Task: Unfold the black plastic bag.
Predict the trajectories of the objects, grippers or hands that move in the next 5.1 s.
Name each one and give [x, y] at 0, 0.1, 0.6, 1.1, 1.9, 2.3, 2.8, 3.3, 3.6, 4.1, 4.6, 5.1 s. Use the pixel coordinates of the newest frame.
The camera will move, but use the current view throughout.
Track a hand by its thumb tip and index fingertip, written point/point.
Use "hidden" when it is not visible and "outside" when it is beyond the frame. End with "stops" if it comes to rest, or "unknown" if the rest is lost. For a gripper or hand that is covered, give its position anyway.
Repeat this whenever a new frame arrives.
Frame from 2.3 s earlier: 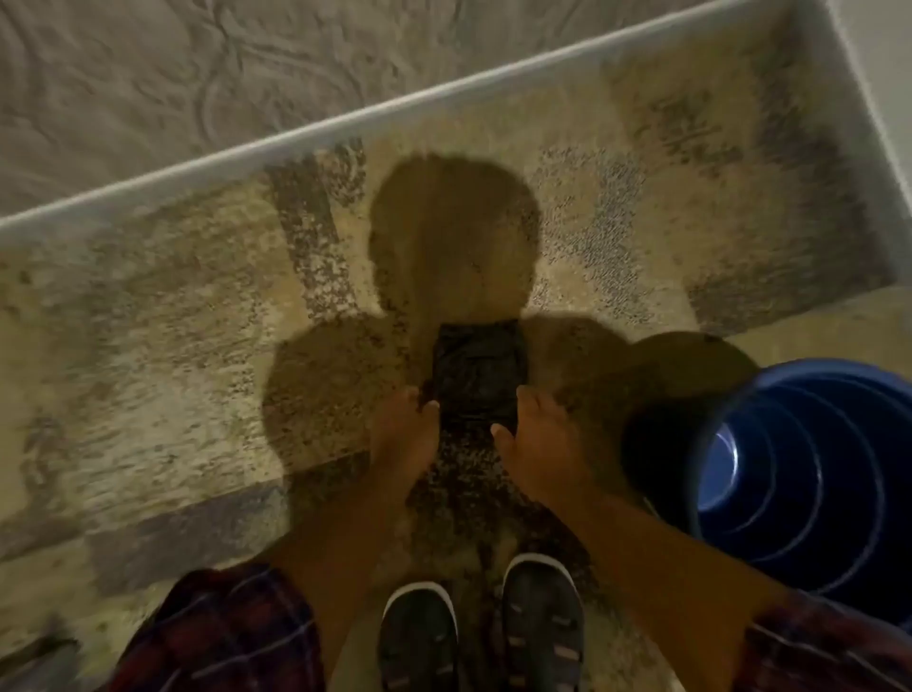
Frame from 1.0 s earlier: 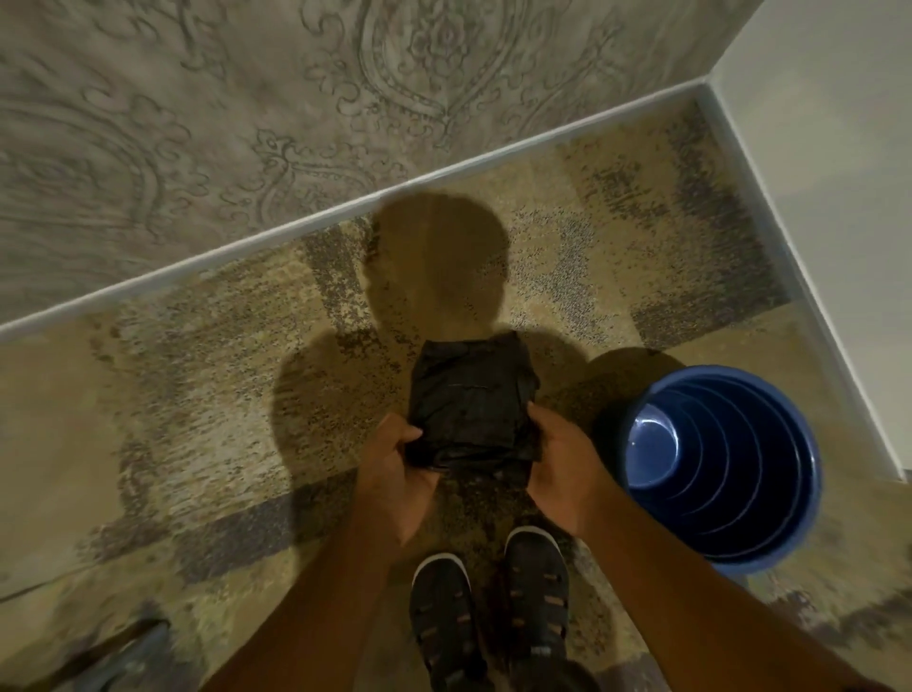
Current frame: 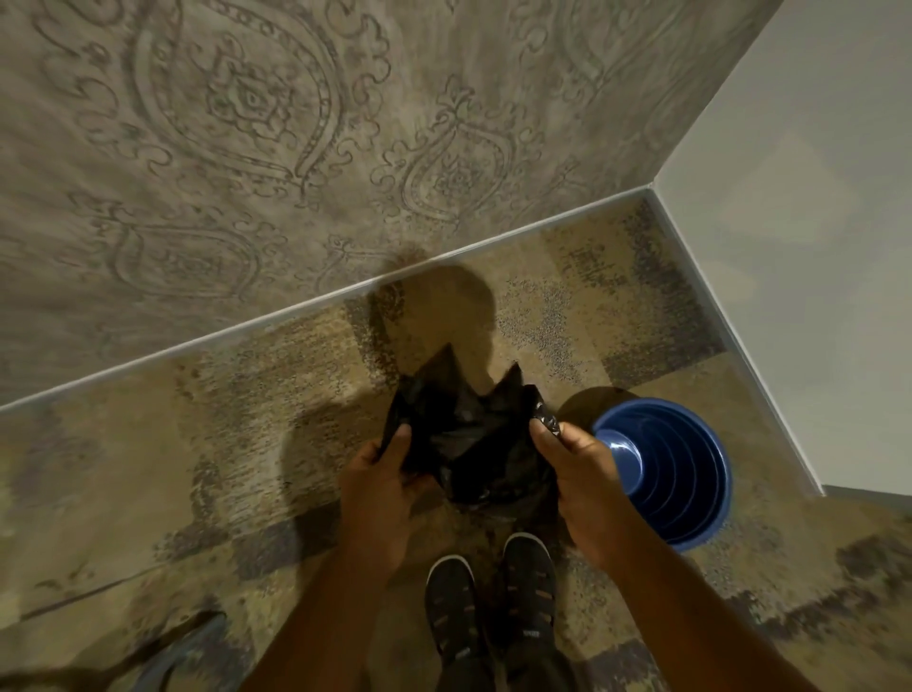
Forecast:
black plastic bag: [470, 432] [475, 439] [492, 455] [490, 428] [486, 408] [482, 424] [494, 428] [476, 428] [475, 422] [481, 418] [455, 414] [490, 442]
left hand: [408, 433]/[417, 431] [398, 439]/[406, 434] [442, 449]/[473, 466] [460, 425]/[449, 424] [442, 427]/[439, 413] [454, 428]/[469, 435] [471, 436]/[475, 447] [404, 413]/[412, 425] [376, 403]/[390, 406] [406, 394]/[415, 379] [445, 408]/[448, 408] [399, 433]/[409, 429]
right hand: [532, 427]/[520, 436] [538, 430]/[524, 431] [520, 445]/[517, 452] [542, 464]/[542, 455] [519, 412]/[520, 398] [494, 465]/[504, 452] [513, 424]/[517, 425] [550, 411]/[546, 423] [564, 422]/[560, 433] [558, 406]/[579, 372] [479, 400]/[468, 389] [518, 380]/[504, 375]

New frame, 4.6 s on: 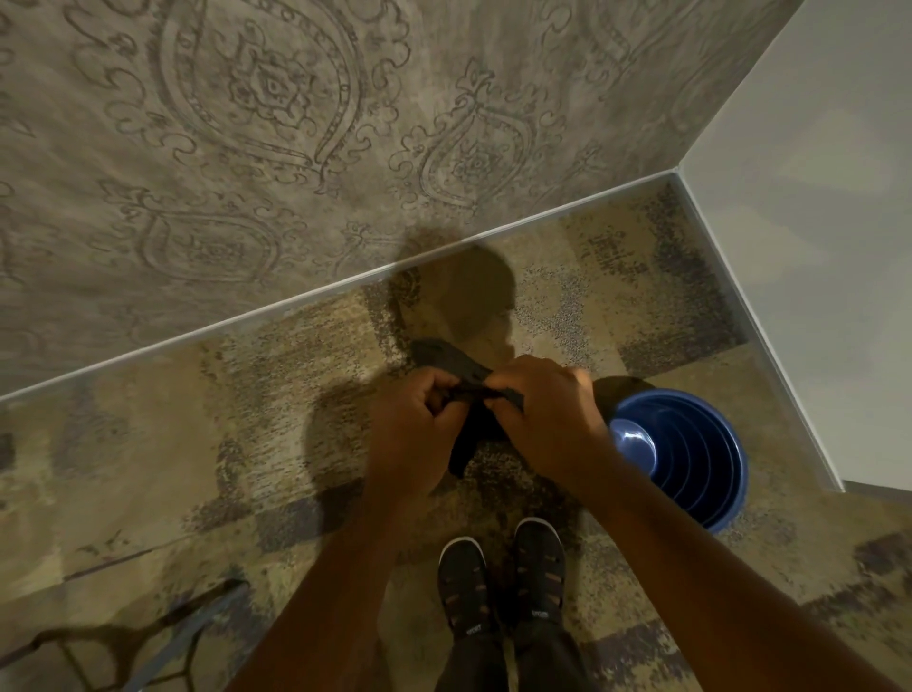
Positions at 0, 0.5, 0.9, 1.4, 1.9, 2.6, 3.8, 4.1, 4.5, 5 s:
black plastic bag: [470, 402] [504, 430] [518, 458] [536, 466] [496, 462] [482, 490] [508, 419] [452, 432] [489, 446] [504, 409]
left hand: [460, 396]/[463, 396] [415, 419]/[425, 415] [417, 387]/[398, 399] [455, 437]/[452, 426] [406, 384]/[405, 401] [488, 443]/[488, 400] [418, 308]/[448, 319] [393, 275]/[407, 301] [446, 326]/[480, 360] [452, 333]/[438, 389]
right hand: [493, 389]/[483, 378] [533, 371]/[519, 365] [563, 381]/[551, 379] [603, 376]/[594, 371] [592, 383]/[598, 366] [489, 433]/[482, 401] [391, 446]/[405, 392] [480, 437]/[453, 440] [436, 505]/[458, 429] [555, 435]/[587, 439]

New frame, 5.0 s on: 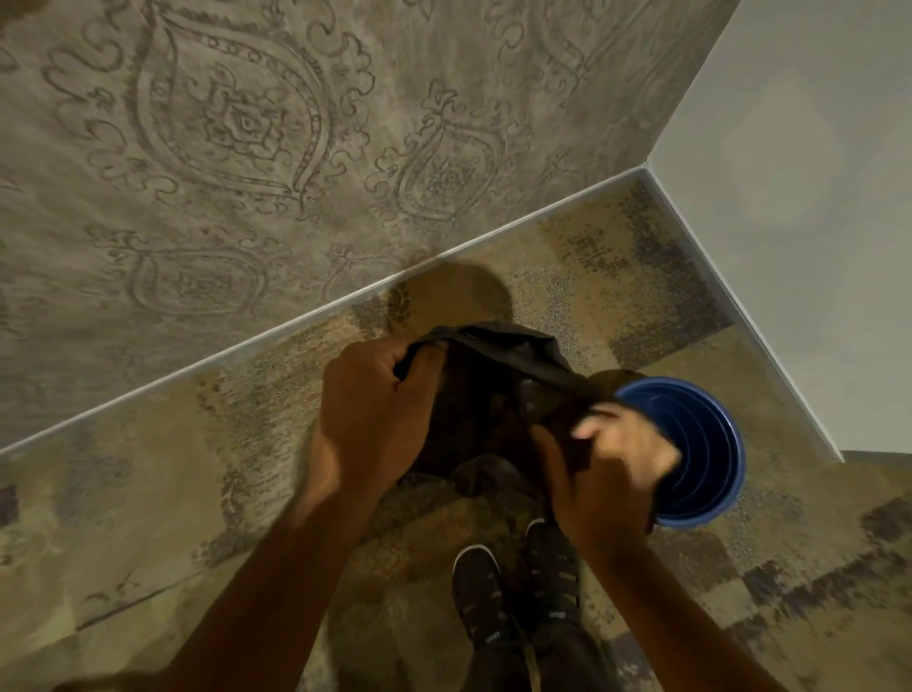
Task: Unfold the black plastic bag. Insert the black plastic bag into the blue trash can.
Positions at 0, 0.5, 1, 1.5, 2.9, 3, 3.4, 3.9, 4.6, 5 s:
black plastic bag: [492, 407] [508, 426] [636, 473] [823, 491] [682, 446] [674, 438] [656, 435] [658, 427] [668, 437] [665, 440]
left hand: [432, 338]/[425, 393] [422, 358]/[406, 414] [538, 409]/[531, 434] [703, 479]/[692, 483] [601, 386]/[606, 408] [592, 374]/[601, 393] [587, 407]/[581, 424] [592, 378]/[587, 393] [590, 448]/[585, 436] [572, 479]/[579, 481]
right hand: [544, 428]/[576, 430] [653, 396]/[637, 395] [803, 449]/[803, 446] outside [767, 405]/[761, 418] [755, 393]/[750, 407] [731, 419]/[747, 429] [738, 400]/[742, 407] [762, 449]/[761, 462] [770, 457]/[761, 454]

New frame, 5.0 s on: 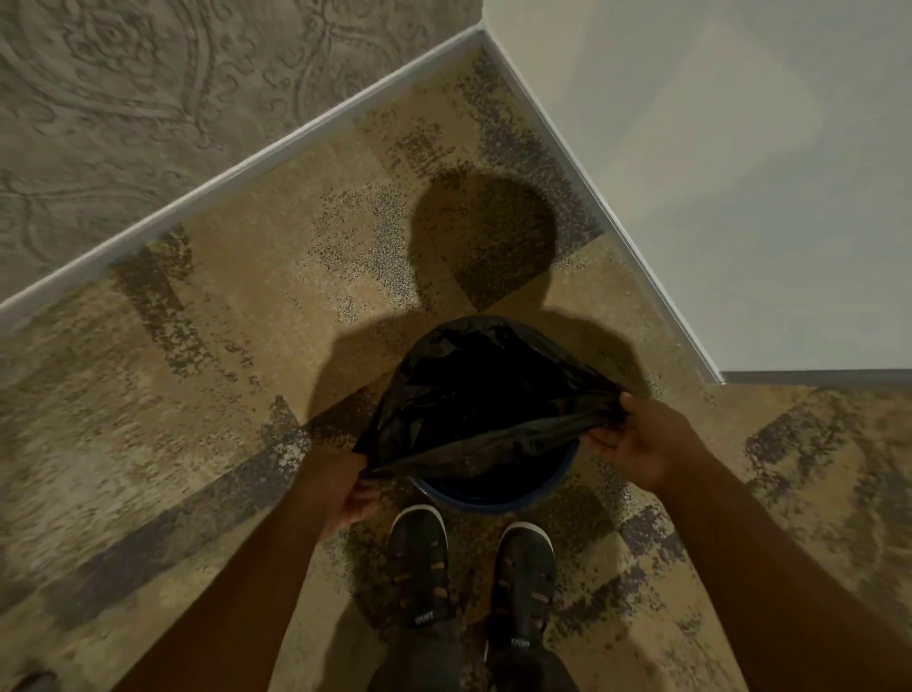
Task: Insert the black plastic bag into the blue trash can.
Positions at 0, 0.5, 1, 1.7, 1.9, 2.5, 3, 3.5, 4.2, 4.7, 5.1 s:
black plastic bag: [484, 399] [490, 421] [488, 412] [491, 410] [492, 410] [487, 408] [485, 402] [495, 414] [488, 411] stops
left hand: [365, 469]/[374, 472] [396, 485]/[406, 462] [394, 478]/[400, 460] [478, 448]/[485, 427] [479, 445]/[473, 404] [478, 445]/[460, 385] [485, 442]/[472, 409] [449, 340]/[440, 310] [423, 457]/[409, 447] [410, 394]/[370, 367] [410, 361]/[420, 347]
right hand: [615, 404]/[603, 401] [600, 430]/[584, 436] [575, 429]/[563, 429] [568, 384]/[568, 359] [501, 379]/[486, 383] [491, 393]/[488, 387] [494, 419]/[495, 414] [577, 379]/[552, 408] [549, 458]/[559, 459] [577, 378]/[596, 359] [519, 323]/[520, 339]

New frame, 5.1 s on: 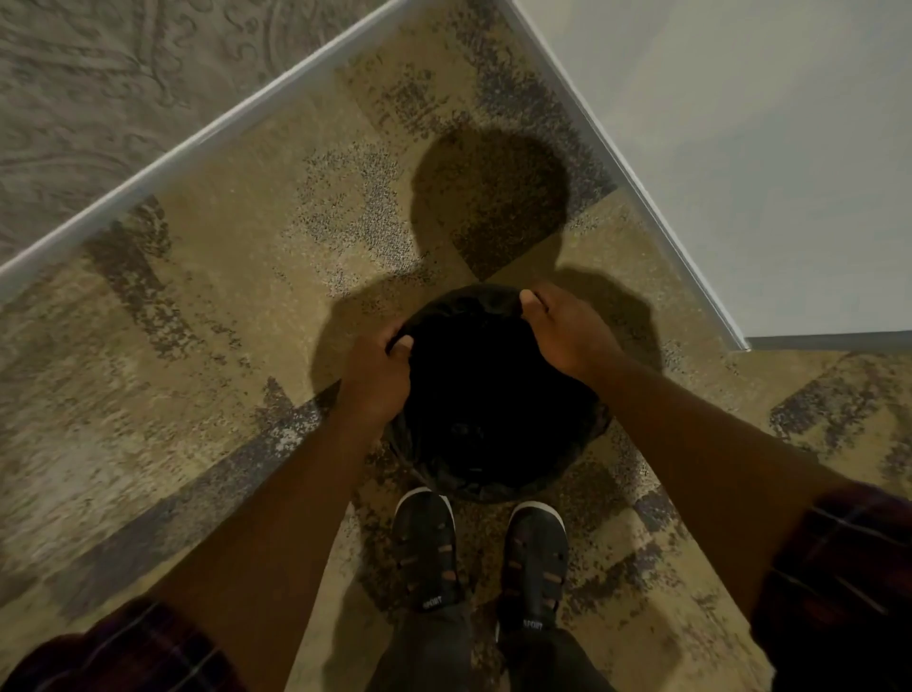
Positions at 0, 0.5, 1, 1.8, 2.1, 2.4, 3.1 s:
black plastic bag: [493, 392] [491, 390] [491, 391] [479, 371] [453, 270] [415, 123] [420, 47]
blue trash can: [493, 395] [493, 395] [491, 394] [480, 375] [456, 277] [418, 135] [423, 59]
left hand: [406, 337]/[417, 321] [380, 361]/[376, 351] [392, 400]/[379, 367] [392, 423]/[393, 403] [363, 315]/[344, 297] [319, 184]/[322, 172] [356, 86]/[344, 92]
right hand: [525, 289]/[528, 308] [628, 333]/[630, 326] [585, 376]/[610, 362] [562, 423]/[556, 416] [546, 319]/[540, 311] [507, 173]/[510, 176] [494, 76]/[495, 74]

